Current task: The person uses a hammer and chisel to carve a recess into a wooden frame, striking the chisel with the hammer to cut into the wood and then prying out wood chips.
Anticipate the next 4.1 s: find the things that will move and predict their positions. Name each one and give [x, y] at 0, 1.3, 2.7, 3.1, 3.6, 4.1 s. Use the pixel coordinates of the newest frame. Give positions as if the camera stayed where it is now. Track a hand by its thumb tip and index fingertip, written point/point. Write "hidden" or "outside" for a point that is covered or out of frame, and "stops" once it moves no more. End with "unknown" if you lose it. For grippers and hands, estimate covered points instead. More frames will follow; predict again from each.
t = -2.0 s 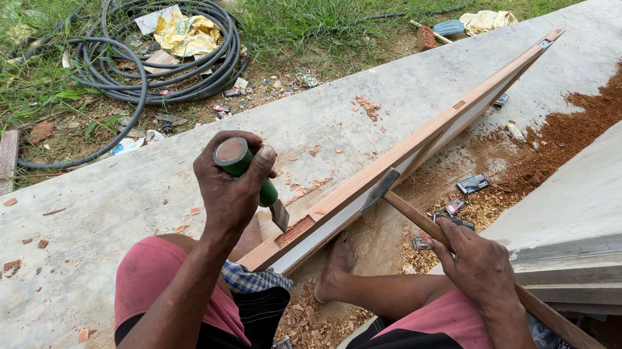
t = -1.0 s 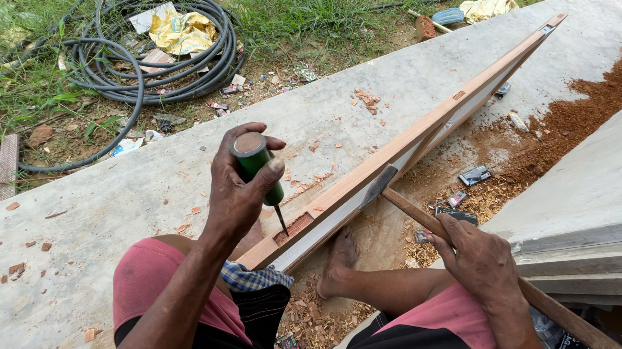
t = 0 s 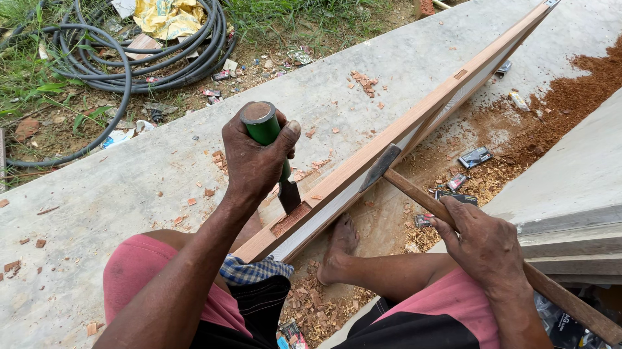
chisel with green handle: [277, 161] [296, 166] [278, 162] [271, 160] [264, 161] [274, 167]
hammer with wooden handle: [441, 212] [368, 156] [443, 193] [441, 196] [439, 199] [437, 200]
left hand: [298, 124]/[286, 125] [320, 142]/[308, 137] [298, 130]/[287, 128] [296, 134]/[284, 133] [282, 125]/[271, 122] [298, 137]/[285, 135]
right hand: [432, 222]/[444, 199] [404, 202]/[376, 144] [446, 227]/[452, 180] [445, 228]/[451, 183] [442, 231]/[446, 188] [441, 233]/[444, 188]

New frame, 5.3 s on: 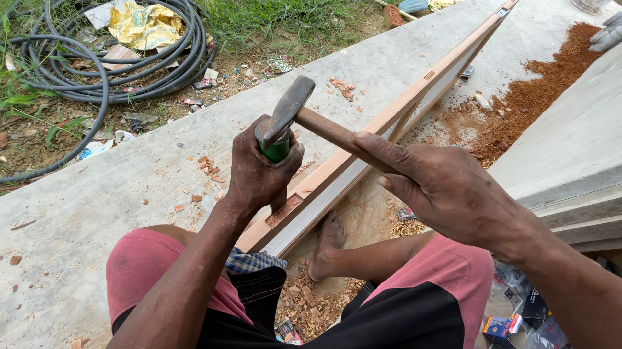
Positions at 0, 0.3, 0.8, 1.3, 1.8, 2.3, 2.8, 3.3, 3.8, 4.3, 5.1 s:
chisel with green handle: [277, 167] [273, 165] [277, 175] [265, 164] [272, 166] [271, 173] [267, 171] [270, 179] [263, 173] [263, 174] [277, 195]
hammer with wooden handle: [352, 142] [340, 145] [379, 138] [389, 143] [386, 146] [410, 122] [330, 140] [349, 159] [369, 160] [373, 164] [387, 165]
left hand: [300, 146]/[288, 140] [297, 139]/[284, 136] [303, 149]/[296, 148] [287, 134]/[274, 135] [300, 143]/[285, 141] [298, 153]/[286, 149] [290, 150]/[278, 146] [305, 162]/[290, 157] [289, 145]/[276, 147] [289, 147]/[276, 150] [309, 183]/[301, 169]
right hand: [382, 185]/[365, 128] [366, 179]/[342, 125] [407, 187]/[394, 129] [412, 189]/[403, 135] [406, 192]/[398, 138] [419, 181]/[432, 119] [363, 192]/[340, 136] [380, 204]/[358, 150] [397, 206]/[380, 148] [398, 210]/[383, 152] [396, 219]/[392, 162]

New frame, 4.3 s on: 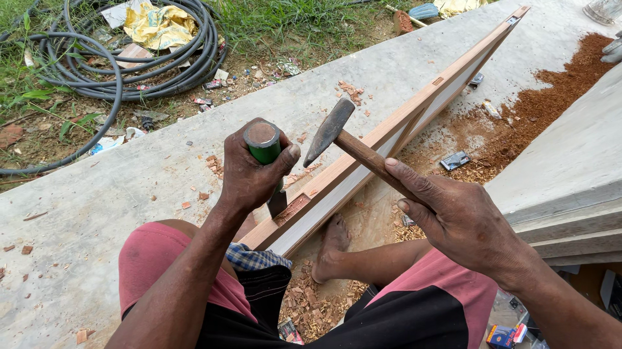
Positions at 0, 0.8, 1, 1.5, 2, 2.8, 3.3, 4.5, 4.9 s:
chisel with green handle: [271, 173] [284, 194] [277, 183] [274, 175] [264, 155] [272, 169] [274, 170] [287, 164] [285, 164]
hammer with wooden handle: [379, 166] [394, 167] [360, 182] [353, 172] [404, 173] [402, 174] [402, 175] [395, 124] [356, 149]
left hand: [297, 147]/[284, 150] [316, 182]/[309, 168] [309, 169]/[295, 163] [305, 157]/[291, 152] [262, 115]/[253, 118] [296, 137]/[279, 139] [300, 140]/[285, 142] [312, 136]/[300, 131] [317, 137]/[306, 133]
right hand: [402, 211]/[390, 155] [401, 220]/[400, 164] [398, 227]/[382, 173] [383, 218]/[363, 164] [422, 219]/[419, 168] [419, 218]/[414, 168] [416, 220]/[412, 170] [397, 188]/[391, 134] [388, 194]/[373, 141]

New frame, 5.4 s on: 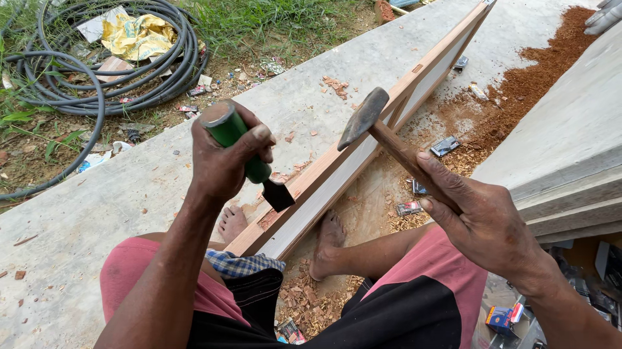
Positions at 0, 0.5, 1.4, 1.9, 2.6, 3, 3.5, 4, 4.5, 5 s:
chisel with green handle: [252, 162] [302, 236] [317, 249] [325, 239] [314, 243] [317, 247] [317, 250] [319, 241] [309, 223] [228, 178]
hammer with wooden handle: [410, 160] [463, 207] [433, 247] [478, 234] [474, 226] [430, 251] [467, 240] [485, 231] [446, 245] [449, 243]
left hand: [269, 132]/[261, 132] [343, 245]/[336, 236] [349, 268]/[347, 257] [367, 280]/[363, 274] [356, 265]/[350, 256] [356, 267]/[353, 259] [357, 282]/[355, 278] [358, 264]/[357, 257] [347, 230]/[350, 224] [265, 145]/[250, 146]
right hand: [425, 205]/[424, 152] [458, 231]/[473, 198] [431, 242]/[430, 220] [467, 234]/[467, 220] [437, 221]/[453, 227] [414, 232]/[421, 225] [459, 232]/[463, 215] [459, 216]/[473, 216] [431, 235]/[442, 229] [445, 243]/[455, 226]

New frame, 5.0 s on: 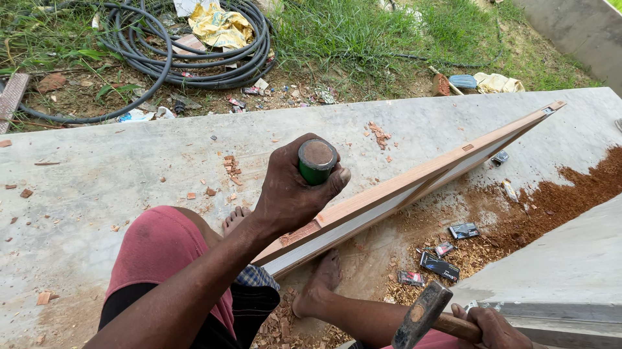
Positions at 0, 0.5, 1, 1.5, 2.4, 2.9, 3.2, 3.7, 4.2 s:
chisel with green handle: [302, 190] [377, 238] [424, 267] [345, 203] [350, 208] [344, 209] [343, 208] stops
hammer with wooden handle: [459, 328] [464, 298] [471, 265] [478, 227] [418, 208] [428, 212] [412, 213] [437, 211] [415, 211]
left hand: [348, 174]/[332, 170] [417, 216]/[401, 212] [470, 279]/[463, 252] [390, 192]/[377, 179] [390, 197]/[381, 187] [383, 199]/[375, 188] [385, 197]/[373, 187] stops
right hand: [454, 326]/[469, 313] [449, 305]/[467, 307] [449, 265]/[467, 272] [453, 221]/[457, 228] [411, 221]/[422, 226] [413, 214]/[422, 225] [401, 224]/[412, 228] [412, 216]/[423, 225] [405, 220]/[415, 223]

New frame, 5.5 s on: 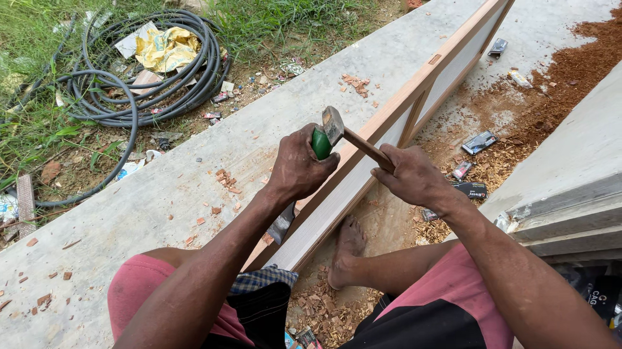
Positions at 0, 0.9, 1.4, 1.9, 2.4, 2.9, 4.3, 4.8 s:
chisel with green handle: [300, 188] [300, 187] [299, 189] [299, 192] [305, 190] [280, 178] [261, 212] [225, 201]
hammer with wooden handle: [378, 156] [405, 142] [372, 156] [401, 145] [388, 146] [404, 144] [419, 83] [362, 151]
left hand: [336, 156]/[321, 150] [331, 157]/[320, 149] [331, 159]/[320, 154] [331, 163]/[319, 152] [332, 166]/[324, 158] [322, 153]/[314, 140] [289, 191]/[277, 189] [250, 161]/[238, 162]
right hand: [372, 172]/[384, 165] [385, 158]/[402, 159] [373, 175]/[385, 171] [381, 156]/[399, 158] [381, 163]/[395, 162] [395, 159]/[406, 159] [374, 125]/[398, 129] [360, 171]/[374, 164]

